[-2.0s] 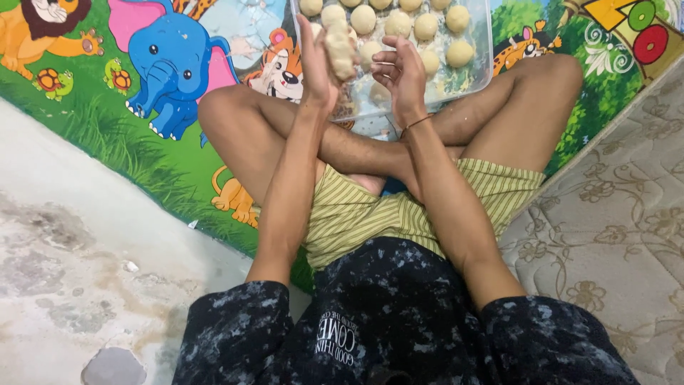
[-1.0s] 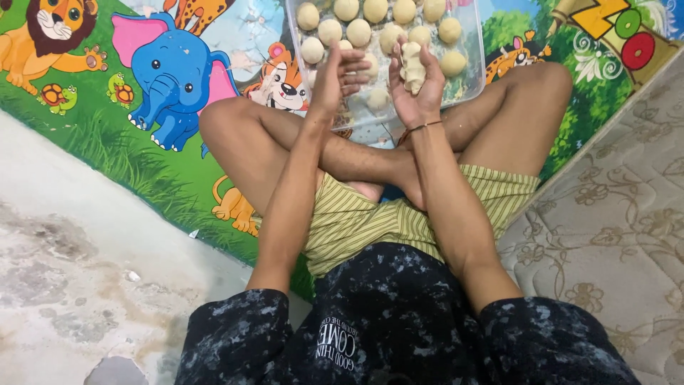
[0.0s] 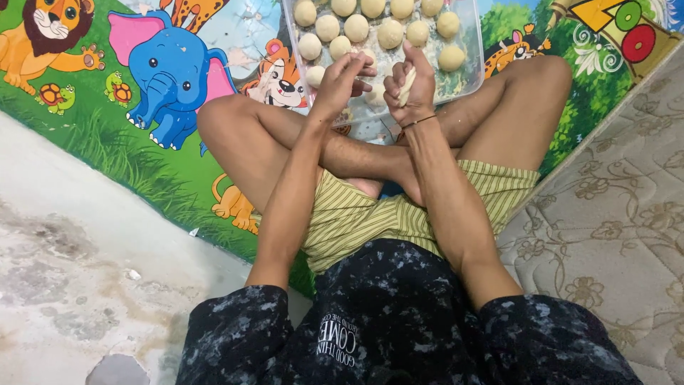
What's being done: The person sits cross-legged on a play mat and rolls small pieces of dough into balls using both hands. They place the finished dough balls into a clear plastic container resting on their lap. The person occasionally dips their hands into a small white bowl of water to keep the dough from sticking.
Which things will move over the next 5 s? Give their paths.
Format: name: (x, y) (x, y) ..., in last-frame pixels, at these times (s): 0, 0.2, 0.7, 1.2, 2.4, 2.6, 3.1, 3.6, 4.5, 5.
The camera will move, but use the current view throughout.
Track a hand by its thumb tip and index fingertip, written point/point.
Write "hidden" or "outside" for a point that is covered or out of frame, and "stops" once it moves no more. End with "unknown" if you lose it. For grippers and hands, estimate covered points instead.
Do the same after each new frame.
pale lump of dough: (406, 83) (398, 78) (347, 73) (309, 75) (411, 158) (353, 148) (367, 138) (375, 133) (377, 126) (398, 117)
left hand: (362, 55)/(372, 64) (364, 57)/(371, 67) (353, 46)/(355, 56) (299, 32)/(310, 62) (366, 205)/(384, 62) (322, 144)/(347, 10) (373, 116)/(404, 87) (357, 101)/(342, 74) (344, 101)/(328, 19) (419, 93)/(438, 92)
right hand: (406, 43)/(409, 72) (416, 39)/(400, 67) (392, 49)/(371, 47) (369, 63)/(364, 59) (425, 136)/(440, 115) (368, 160)/(387, 90) (428, 61)/(438, 19) (380, 99)/(382, 54) (396, 121)/(367, 85) (469, 56)/(485, 20)

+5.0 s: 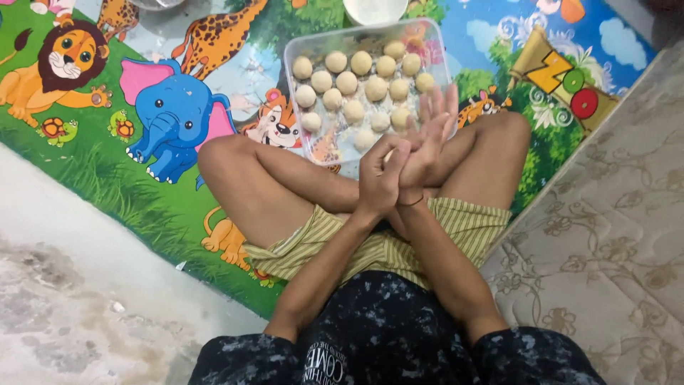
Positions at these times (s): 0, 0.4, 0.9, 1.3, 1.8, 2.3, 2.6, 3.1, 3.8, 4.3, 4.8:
pale lump of dough: (389, 157) (387, 99) (384, 42) outside outside outside outside outside (330, 105) (328, 114) (333, 103)
small white bowl: (375, 9) (375, 9) (375, 9) (375, 9) outside (373, 1) (369, 6) stops
left hand: (406, 139)/(421, 138) (363, 96)/(369, 134) (338, 66)/(341, 53) (323, 63)/(330, 64) (324, 64)/(332, 64) (331, 69)/(338, 70) (333, 70)/(340, 73) (331, 72)/(340, 76) (318, 76)/(328, 98) (316, 73)/(330, 105) (307, 74)/(334, 82)
right hand: (446, 111)/(457, 84) (412, 98)/(391, 87) (400, 24)/(394, 34) outside outside outside outside outside (369, 87)/(365, 84) (350, 100)/(339, 107) (350, 95)/(341, 96)

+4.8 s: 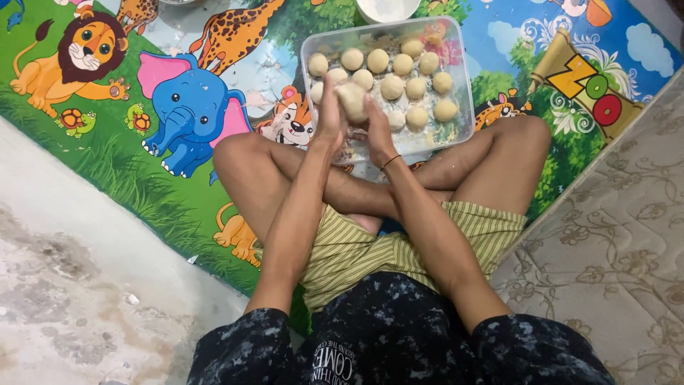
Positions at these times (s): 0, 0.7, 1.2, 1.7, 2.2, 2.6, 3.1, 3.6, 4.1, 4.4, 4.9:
pale lump of dough: (351, 102) (378, 112) (398, 120) (399, 123) (366, 96) (340, 93) (338, 104) (346, 110) (339, 123) (352, 119) (378, 111)
left hand: (327, 71)/(352, 79) (325, 77)/(384, 92) (369, 88)/(374, 89) (370, 95)/(365, 108) (377, 102)/(361, 79) (330, 74)/(346, 74) (336, 83)/(341, 81) (352, 79)/(358, 96) (332, 86)/(338, 72) (301, 99)/(317, 85) (351, 90)/(372, 100)
right hand: (368, 94)/(358, 94) (399, 83)/(395, 77) (407, 84)/(402, 92) (406, 90)/(405, 111) (408, 89)/(377, 85) (400, 89)/(374, 93) (383, 95)/(373, 97) (385, 95)/(376, 92) (340, 96)/(334, 100) (340, 119)/(346, 131) (362, 115)/(360, 132)

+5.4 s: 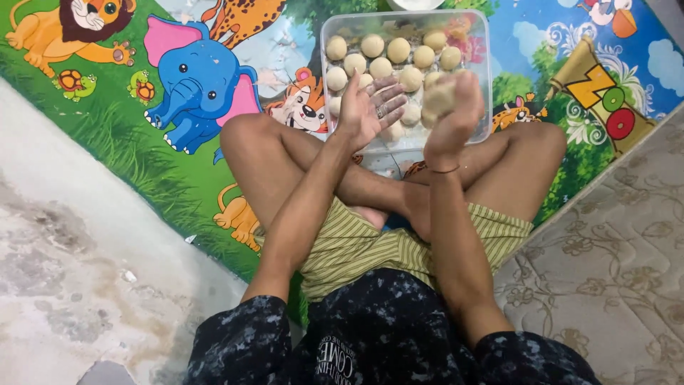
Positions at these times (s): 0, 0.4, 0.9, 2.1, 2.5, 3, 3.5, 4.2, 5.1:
pale lump of dough: (438, 99) (366, 107) hidden (376, 114) (375, 107) (427, 111) (372, 101) (410, 124) (383, 111)
left hand: (358, 70)/(397, 80) (373, 70)/(382, 88) (380, 70)/(384, 99) (372, 79)/(383, 89) (376, 75)/(381, 101) (378, 77)/(387, 91) (367, 80)/(368, 92) (416, 102)/(415, 111) (382, 74)/(390, 88)
right hand: (463, 79)/(448, 85) (366, 124)/(366, 92) (419, 97)/(394, 94) (373, 120)/(379, 84) (405, 94)/(385, 96) (450, 81)/(436, 93) (352, 130)/(365, 91) (412, 98)/(397, 95) (388, 122)/(395, 91)

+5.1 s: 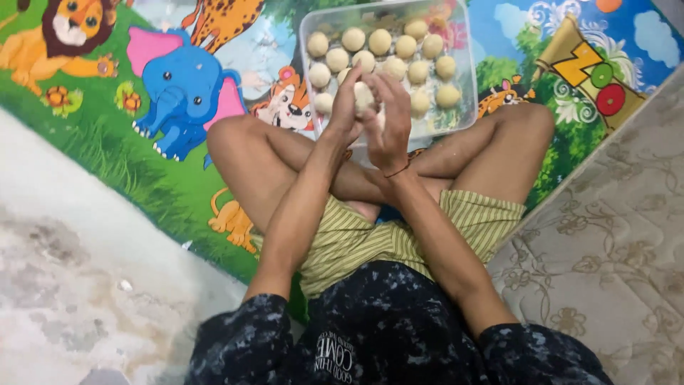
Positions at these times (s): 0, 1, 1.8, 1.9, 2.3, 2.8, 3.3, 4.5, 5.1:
pale lump of dough: (363, 97) hidden (361, 115) (354, 102) (390, 104) (373, 101) (353, 98) hidden (340, 94)
left hand: (360, 60)/(370, 74) (335, 55)/(376, 66) (360, 59)/(355, 99) (345, 59)/(354, 90) (364, 76)/(383, 80) (321, 56)/(372, 53) (349, 58)/(355, 77) (327, 59)/(377, 63) (338, 63)/(356, 70)
right hand: (367, 107)/(372, 75) (435, 68)/(427, 55) (386, 82)/(358, 91) (381, 82)/(351, 91) (404, 70)/(390, 73) (426, 90)/(422, 54) (393, 100)/(387, 81) (396, 75)/(377, 61) (343, 120)/(346, 76)

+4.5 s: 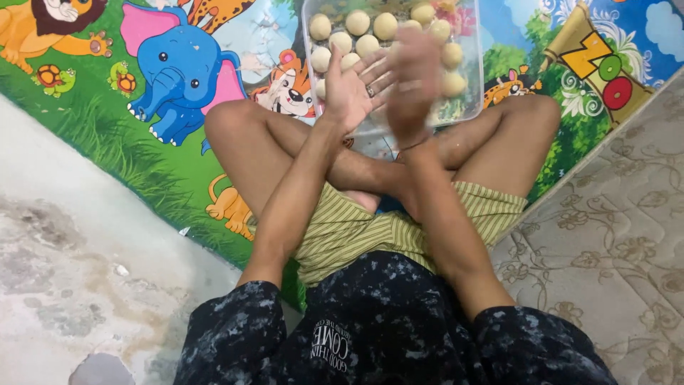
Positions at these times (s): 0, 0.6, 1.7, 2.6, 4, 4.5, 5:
pale lump of dough: hidden (347, 84) (446, 59) (353, 86) (353, 78) (391, 103) (349, 83)
left hand: (334, 46)/(385, 51) (345, 50)/(363, 58) (350, 48)/(378, 62) (350, 41)/(359, 84) (348, 44)/(360, 75) (365, 54)/(379, 70) (347, 48)/(355, 66)
right hand: (406, 64)/(387, 48) (350, 110)/(354, 64) (474, 38)/(450, 59) (396, 71)/(383, 73) (384, 68)/(365, 81) (392, 66)/(401, 93) (393, 73)/(379, 76)

